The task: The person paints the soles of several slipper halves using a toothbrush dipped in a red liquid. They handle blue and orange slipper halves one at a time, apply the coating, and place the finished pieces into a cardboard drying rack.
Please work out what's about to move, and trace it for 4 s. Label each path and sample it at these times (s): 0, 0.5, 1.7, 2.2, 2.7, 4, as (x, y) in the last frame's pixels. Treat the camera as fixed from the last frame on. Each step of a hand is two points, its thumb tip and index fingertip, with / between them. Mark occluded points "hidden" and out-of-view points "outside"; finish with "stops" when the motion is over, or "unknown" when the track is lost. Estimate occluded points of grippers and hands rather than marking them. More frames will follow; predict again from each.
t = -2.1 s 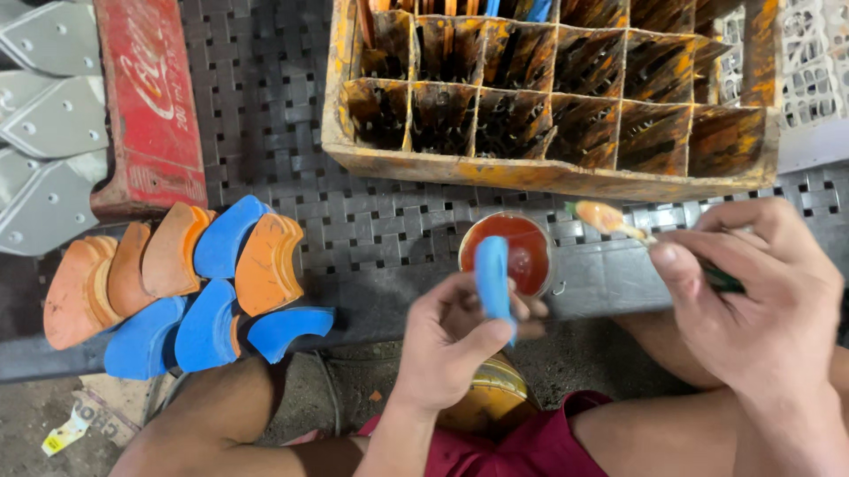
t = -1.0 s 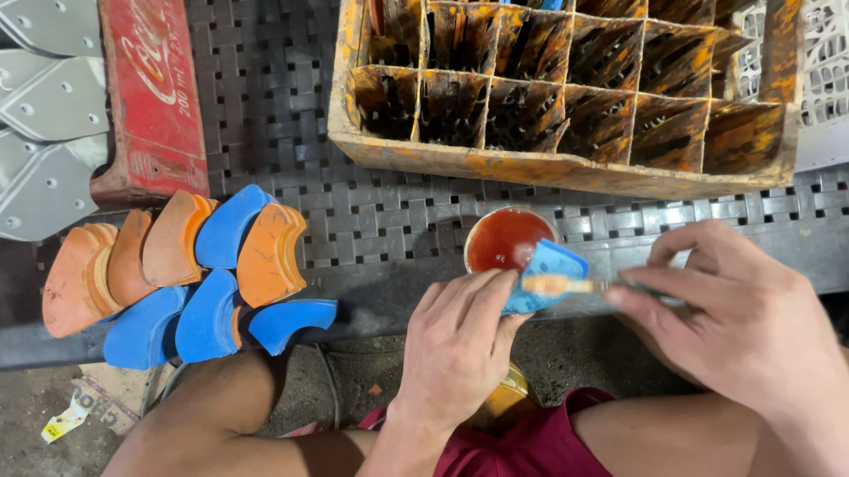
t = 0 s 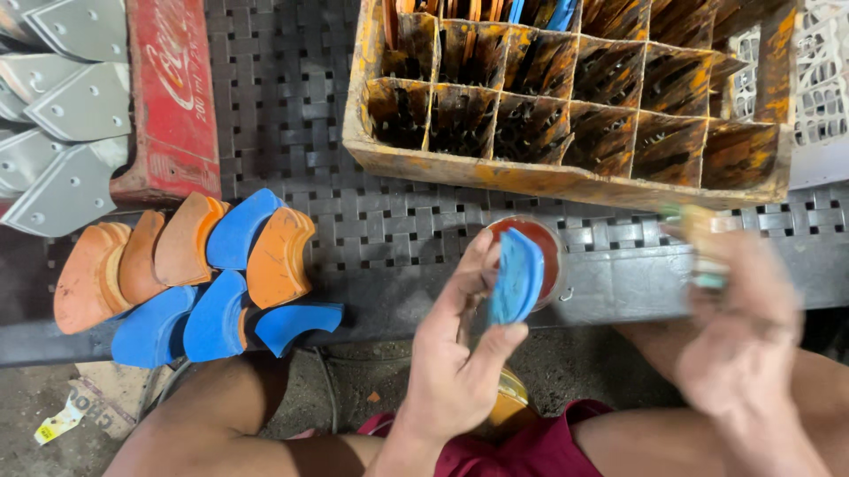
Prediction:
green and white toothbrush: (703, 252) (689, 354) hidden hidden outside outside
blue curved slipper pieces: (516, 276) (488, 297) (561, 2) (546, 22) (540, 22) (516, 12)
left hand: (523, 328)/(497, 264) (495, 336)/(517, 298) (499, 318)/(528, 297) (497, 311)/(526, 296) (500, 311)/(530, 297) (527, 335)/(536, 313)
right hand: (635, 291)/(681, 245) (545, 351)/(562, 300) (509, 76)/(534, 72) (531, 10)/(556, 17) (537, 26)/(567, 1) (521, 35)/(528, 14)

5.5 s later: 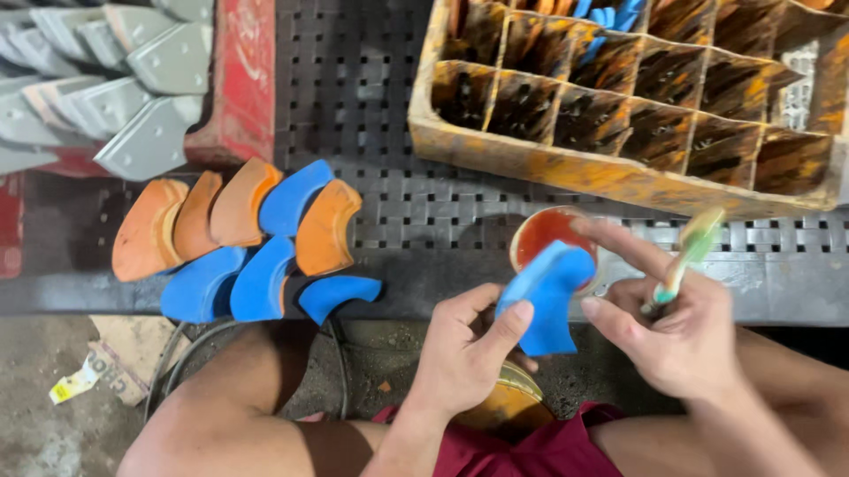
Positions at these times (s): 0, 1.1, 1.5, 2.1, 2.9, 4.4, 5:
green and white toothbrush: (677, 269) (688, 269) (692, 272) (586, 264) (552, 323) (636, 315) (633, 274)
blue curved slipper pieces: (544, 291) (590, 296) (592, 304) (446, 232) (441, 234) (533, 278) (542, 287)
left hand: (530, 307)/(542, 319) (587, 348)/(563, 313) (588, 365)/(572, 322) (474, 280)/(447, 251) (466, 274)/(443, 244) (512, 304)/(519, 278) (521, 318)/(531, 286)
right hand: (589, 304)/(588, 250) (606, 289)/(599, 239) (627, 292)/(609, 237) (604, 286)/(618, 269) (581, 349)/(578, 337) (655, 345)/(645, 318) (651, 295)/(649, 270)

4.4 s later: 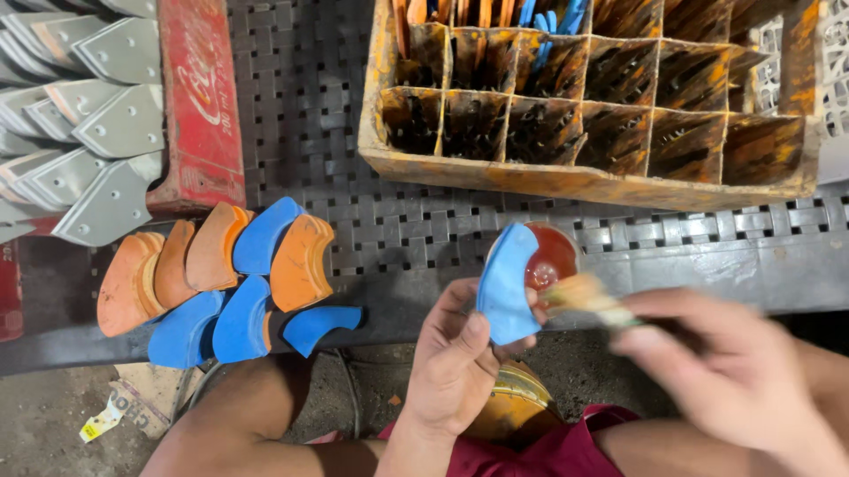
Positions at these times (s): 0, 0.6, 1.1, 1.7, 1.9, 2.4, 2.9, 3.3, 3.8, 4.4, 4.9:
green and white toothbrush: (613, 313) (604, 271) (680, 232) (589, 283) (590, 312) (619, 270) (717, 240) (723, 231) (634, 377) (640, 345) (603, 329)
blue curved slipper pieces: (505, 284) (519, 292) (515, 297) (514, 283) (521, 285) (529, 293) (529, 298) (527, 301) (548, 307) (512, 335) (539, 359)
left hand: (477, 315)/(487, 287) (487, 328)/(499, 293) (518, 344)/(502, 301) (519, 326)/(473, 261) (521, 332)/(483, 264) (525, 333)/(495, 276) (522, 339)/(487, 270) (518, 339)/(494, 271) (529, 346)/(492, 272) (514, 378)/(540, 337) (518, 387)/(564, 376)
right hand: (633, 343)/(622, 315) (623, 292)/(619, 266) (679, 253)/(689, 229) (614, 306)/(613, 285) (609, 326)/(606, 297) (642, 296)/(643, 270) (707, 272)/(715, 223) (652, 278)/(666, 243) (594, 349)/(623, 342) (605, 398)/(624, 307) (610, 336)/(604, 317)

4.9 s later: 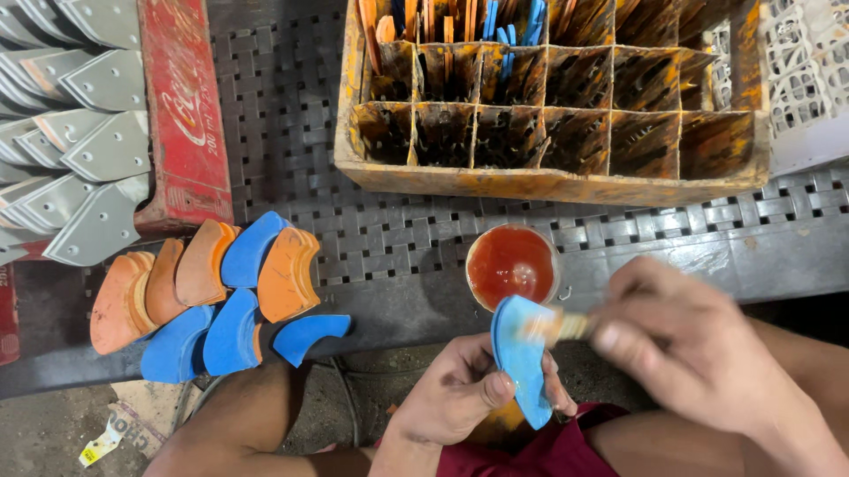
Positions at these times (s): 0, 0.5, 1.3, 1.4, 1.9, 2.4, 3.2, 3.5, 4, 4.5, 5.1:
green and white toothbrush: (584, 327) (604, 282) (573, 317) (565, 329) (606, 287) (629, 264) (635, 361) (646, 332) (693, 355) outside outside
blue curved slipper pieces: (521, 358) (511, 357) (512, 299) (507, 295) (530, 313) (528, 316) (485, 317) (472, 319) (480, 321) outside (565, 16)
left hand: (499, 384)/(548, 374) (493, 386)/(537, 370) (517, 331)/(488, 298) (515, 330)/(486, 297) (520, 347)/(500, 309) (523, 346)/(499, 312) (492, 358)/(507, 302) (480, 353)/(494, 312) (487, 348)/(514, 298) (542, 370)/(570, 342) (536, 356)/(560, 348)
right hand: (589, 334)/(585, 316) (613, 306)/(622, 288) (583, 330)/(603, 310) (577, 338)/(598, 318) (610, 306)/(626, 285) (634, 285)/(651, 260) (528, 382)/(551, 350) (536, 358)/(549, 321) (550, 345)/(558, 313) outside (564, 14)/outside

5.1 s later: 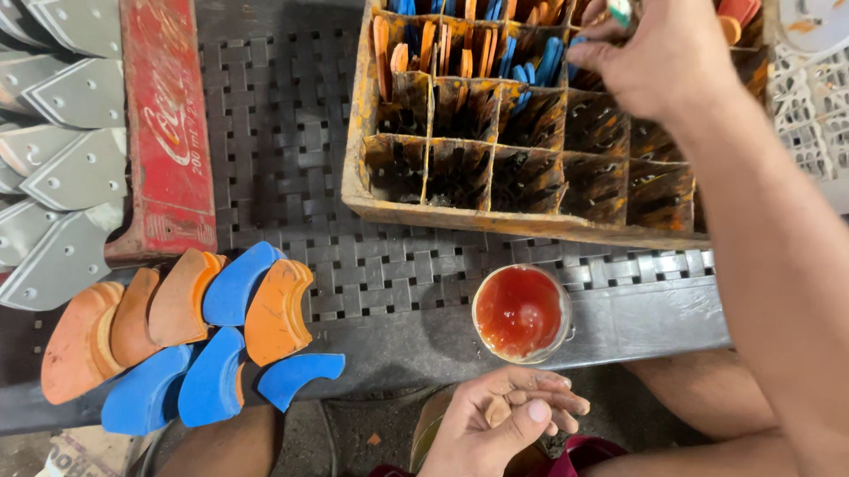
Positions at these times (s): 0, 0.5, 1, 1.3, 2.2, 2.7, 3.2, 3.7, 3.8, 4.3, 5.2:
green and white toothbrush: (618, 11) (600, 2) (531, 25) (536, 7) (516, 20) (318, 360) (378, 350) (619, 314) (621, 322) (630, 325) (603, 316)
blue curved slipper pieces: (577, 53) (577, 46) (577, 37) (576, 32) (572, 49) (569, 59) stops
blue curved slipper pieces: (297, 374) (297, 374) (297, 374) (297, 374) (297, 374) (297, 357) (356, 361) (519, 372) (537, 366) (548, 350) (447, 312)
left hand: (541, 400)/(564, 390) (539, 399)/(557, 389) (536, 394)/(550, 384) (536, 393)/(551, 383) (536, 397)/(552, 383) outside (502, 450)/(497, 444) (517, 392)/(521, 385) (528, 387)/(527, 370) (551, 374)/(529, 361) (473, 382)/(445, 350)
right hand: (574, 50)/(590, 28) (586, 42)/(597, 25) (567, 43)/(558, 18) (563, 46)/(575, 13) (529, 55)/(513, 44) (347, 373)/(348, 333) (404, 366)/(392, 329) (564, 373)/(562, 315) (570, 353)/(569, 333) (581, 364)/(581, 312) (634, 337)/(641, 318)

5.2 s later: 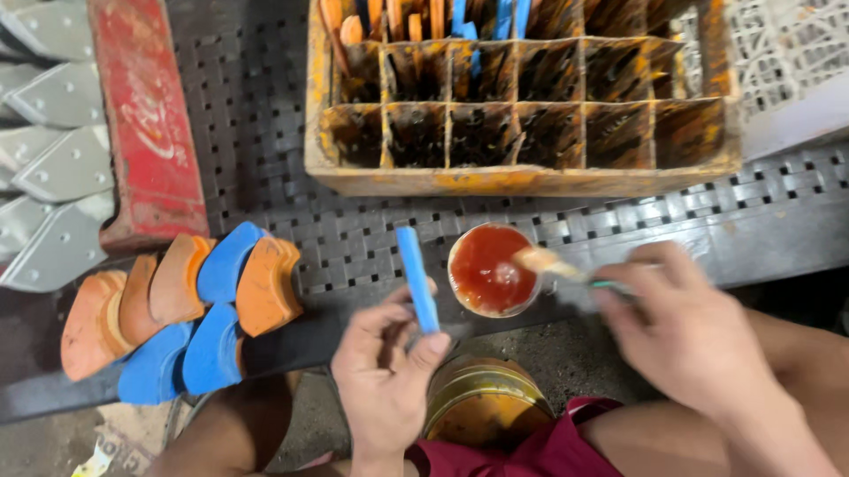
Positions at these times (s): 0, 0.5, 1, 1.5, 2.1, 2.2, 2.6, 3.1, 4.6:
green and white toothbrush: (577, 274) (573, 284) (500, 340) (508, 381) (524, 332) (506, 323) (535, 279) (607, 237) (553, 294)
blue curved slipper pieces: (417, 280) (382, 281) (374, 283) (343, 281) (444, 305) (453, 311) (461, 315) (458, 315) (475, 318)
left hand: (445, 344)/(417, 316) (406, 338)/(377, 316) (402, 335)/(375, 314) (373, 329)/(348, 307) (424, 342)/(432, 304) (429, 344)/(438, 306) (439, 353)/(449, 310) (465, 361)/(452, 312) (476, 351)/(433, 295)
right hand: (608, 292)/(613, 273) (592, 309)/(604, 293) (531, 366)/(532, 351) (584, 346)/(568, 335) (549, 347)/(538, 328) (534, 332)/(521, 313) (551, 298)/(549, 272) (612, 264)/(618, 239) (586, 295)/(580, 272)

